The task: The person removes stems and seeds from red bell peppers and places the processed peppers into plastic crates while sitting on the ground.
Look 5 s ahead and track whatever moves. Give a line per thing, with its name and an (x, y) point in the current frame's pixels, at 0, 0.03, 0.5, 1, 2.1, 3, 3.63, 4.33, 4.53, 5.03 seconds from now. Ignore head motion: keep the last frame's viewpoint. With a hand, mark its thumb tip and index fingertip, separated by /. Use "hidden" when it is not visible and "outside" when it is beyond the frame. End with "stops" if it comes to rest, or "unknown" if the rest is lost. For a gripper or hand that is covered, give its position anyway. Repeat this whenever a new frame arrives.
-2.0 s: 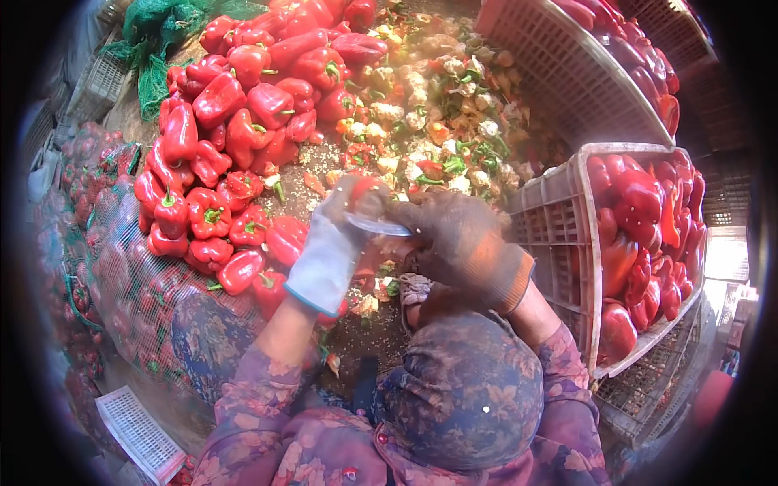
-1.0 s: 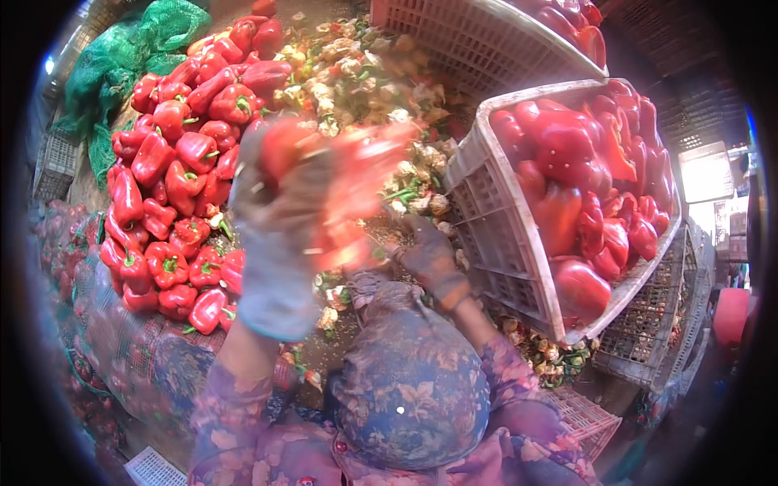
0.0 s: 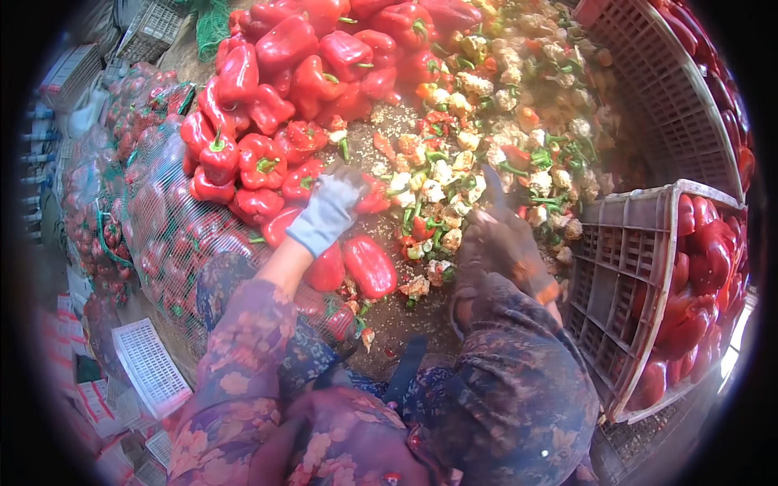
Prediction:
curved knife: (492, 185) (484, 179) (489, 148) hidden (518, 177) (518, 154) (517, 133) (629, 178) (660, 196) (594, 192)
blemished red bell pepper: (368, 194) (369, 193) (426, 198) (728, 269) (713, 266) stops
large red bell pepper: (261, 162) (261, 162) (261, 162) (261, 162) (255, 157) (389, 171) (496, 152) (504, 184) (432, 137) (519, 232)
left hand: (354, 210)/(365, 191) (357, 208)/(368, 190) (398, 205)/(402, 179) (721, 267)/(735, 197) (283, 168)/(267, 158) (347, 144)/(343, 140) (495, 179)/(465, 116) (449, 164)/(442, 140) (380, 105)/(412, 106) (466, 208)/(479, 175)
right hand: (478, 218)/(472, 211) (470, 211)/(463, 207) (483, 174)/(472, 187) (529, 258)/(528, 248) (505, 210)/(501, 207) (449, 204)/(449, 182) (469, 203)/(496, 131) (512, 221)/(513, 181) (577, 275)/(630, 223) (687, 352)/(692, 355)

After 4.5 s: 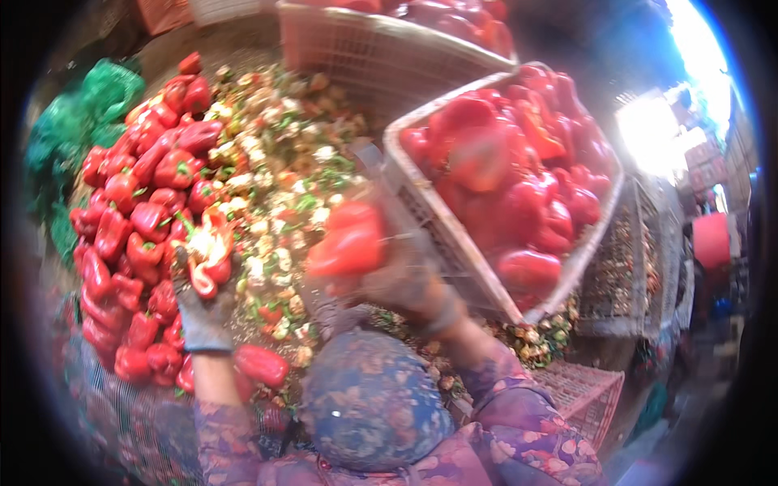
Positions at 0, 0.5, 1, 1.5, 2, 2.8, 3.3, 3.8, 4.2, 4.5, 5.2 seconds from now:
curved knife: (371, 164) (308, 213) (254, 260) hidden hidden hidden (366, 153) hidden hidden hidden (321, 243)
large red bell pepper: (209, 253) (295, 283) (288, 294) (299, 327) (292, 311) (257, 309) (261, 299) (613, 276) (565, 192) hidden hidden
long red bell pepper: (261, 364) (261, 364) (261, 364) (261, 364) (261, 364) (261, 364) (261, 364) (261, 364) (261, 364) (261, 364) (266, 342)
left hand: (178, 248)/(203, 232) (267, 281)/(265, 252) (252, 270)/(266, 249) (264, 289)/(269, 272) (275, 310)/(271, 280) (266, 290)/(284, 266) (267, 299)/(266, 273) (353, 238)/(343, 174) (276, 316)/(274, 304) (201, 327)/(192, 313) (280, 356)/(272, 328)
right hand: (344, 273)/(359, 204) (567, 219)/(576, 215) (301, 301)/(284, 260) (303, 323)/(278, 290) (304, 307)/(295, 268) (307, 277)/(292, 224) (320, 206)/(325, 187) (597, 228)/(551, 188) (580, 181)/(582, 172) (547, 236)/(544, 210) (322, 260)/(320, 271)

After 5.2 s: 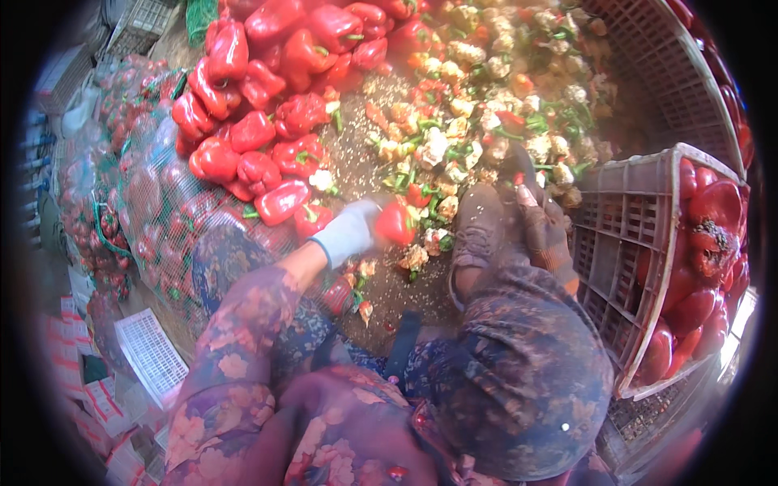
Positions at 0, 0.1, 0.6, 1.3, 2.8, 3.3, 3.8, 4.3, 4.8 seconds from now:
curved knife: (525, 170) (518, 164) (509, 136) (492, 89) (625, 231) (562, 207) (482, 183) (558, 179) hidden
long red bell pepper: (393, 222) (392, 189) (411, 109) (481, 126) (520, 147) (647, 284) (546, 253) (511, 222) (614, 198)
left hand: (390, 241)/(400, 210) (400, 203)/(402, 165) (398, 120)/(411, 86) (478, 137)/(454, 97) (442, 72)/(457, 68) (582, 159)/(576, 141) (530, 145)/(529, 159) (487, 117)/(505, 125) (529, 81)/(536, 87)
right hand: (517, 188)/(502, 194) (512, 194)/(497, 194) (467, 202)/(471, 189) (449, 152)/(491, 99) (615, 202)/(635, 189) (562, 198)/(582, 174) (503, 198)/(535, 176) (526, 167)/(544, 131) (549, 196)/(543, 133)

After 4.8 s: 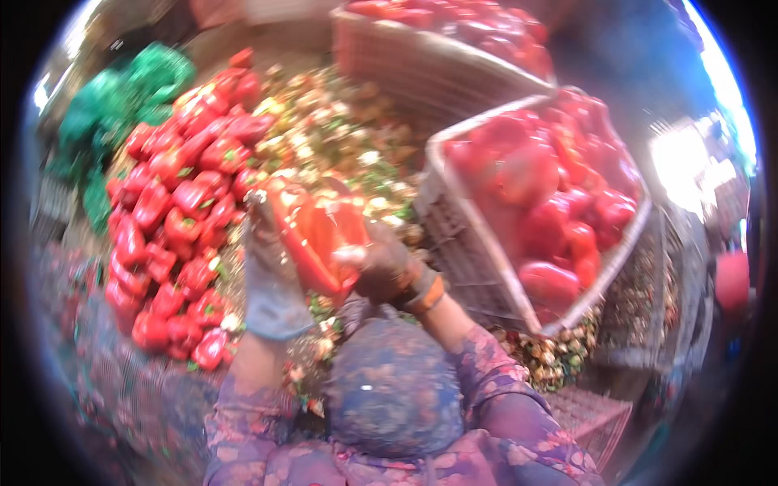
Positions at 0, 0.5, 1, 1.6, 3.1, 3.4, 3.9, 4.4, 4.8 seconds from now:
curved knife: hidden hidden hidden (289, 270) (294, 241) (302, 232) (317, 213) (322, 221) (341, 226)
red bell pepper: (205, 309) (205, 309) (208, 308) (214, 304) (283, 292) (284, 277) (278, 271) (294, 273) (297, 275)
left hand: (280, 196)/(299, 189) (336, 267)/(334, 251) (225, 314)/(212, 303) (212, 307)/(206, 297) (266, 288)/(258, 278) (294, 281)/(269, 263) (276, 268)/(264, 251) (283, 266)/(277, 252) (279, 270)/(273, 253)
right hand: (337, 253)/(324, 213) (584, 185)/(585, 166) (422, 250)/(418, 244) (293, 292)/(298, 287) (284, 292)/(282, 261) (296, 285)/(290, 244) (299, 263)/(301, 233) (301, 273)/(300, 243) (320, 263)/(319, 255)

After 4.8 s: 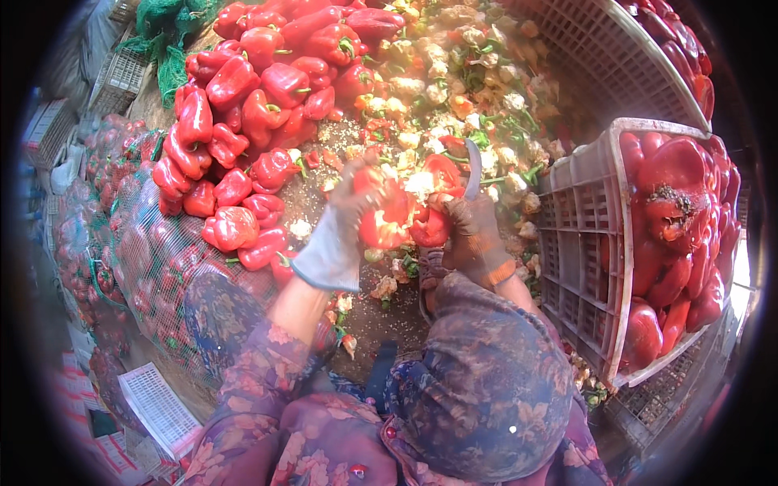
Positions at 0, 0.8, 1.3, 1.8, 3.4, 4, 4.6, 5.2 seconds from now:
curved knife: (473, 168) (468, 183) (473, 157) (474, 179) (693, 217) (638, 191) (547, 162) (490, 177)
blemished red bell pepper: (675, 197) (675, 197) (675, 197) (675, 197) (670, 205) (649, 191) (672, 196) (672, 196)
left hand: (384, 192)/(383, 169) (399, 186)/(422, 186) (378, 205)/(401, 212) (349, 215)/(352, 198) (608, 213)/(643, 203) (612, 188)/(626, 177) (337, 233)/(332, 229) (412, 220)/(411, 208)
right hand: (435, 199)/(434, 190) (466, 205)/(465, 160) (435, 179)/(435, 169) (468, 208)/(457, 192) (663, 250)/(681, 229) (648, 196)/(662, 177) (538, 211)/(530, 203) (475, 199)/(474, 195)

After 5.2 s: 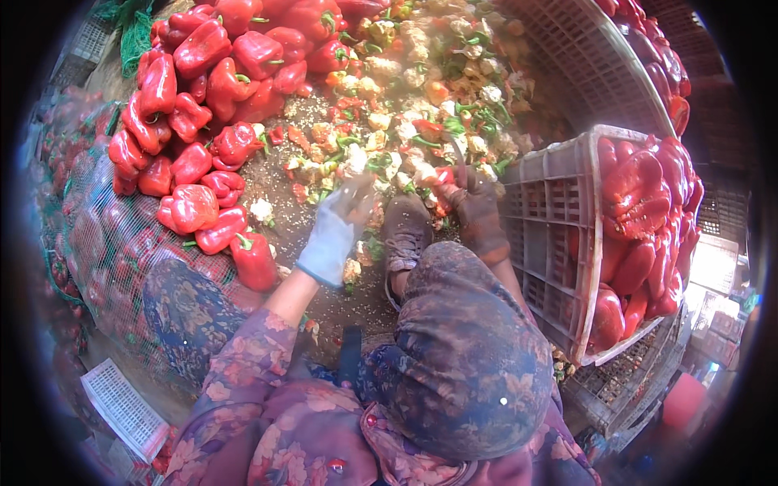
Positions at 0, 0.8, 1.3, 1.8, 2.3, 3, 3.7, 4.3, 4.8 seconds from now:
curved knife: (457, 160) (523, 129) (412, 147) (337, 166) (383, 116) hidden hidden (447, 146) (527, 84)
red bell pepper: (254, 260) (254, 260) (267, 233) (296, 180) (340, 168) (382, 158) (502, 210) (542, 254) (438, 195)
small red pepper scrap: (445, 185) (474, 177) hidden hidden hidden hidden hidden hidden hidden
left hand: (376, 201)/(374, 188) (390, 193)/(390, 191) (267, 232)/(251, 218) (313, 186)/(283, 140) (339, 158)/(328, 109) (334, 132)/(344, 123) (413, 143)/(424, 132) (484, 171)/(499, 165) (389, 156)/(412, 141)
right hand: (442, 182)/(440, 177) (495, 194)/(492, 167) (599, 198)/(592, 178) (343, 203)/(345, 192) (351, 191)/(377, 98) (387, 191)/(422, 132) (692, 191)/(699, 192) (473, 211)/(479, 148) (480, 112)/(476, 97)

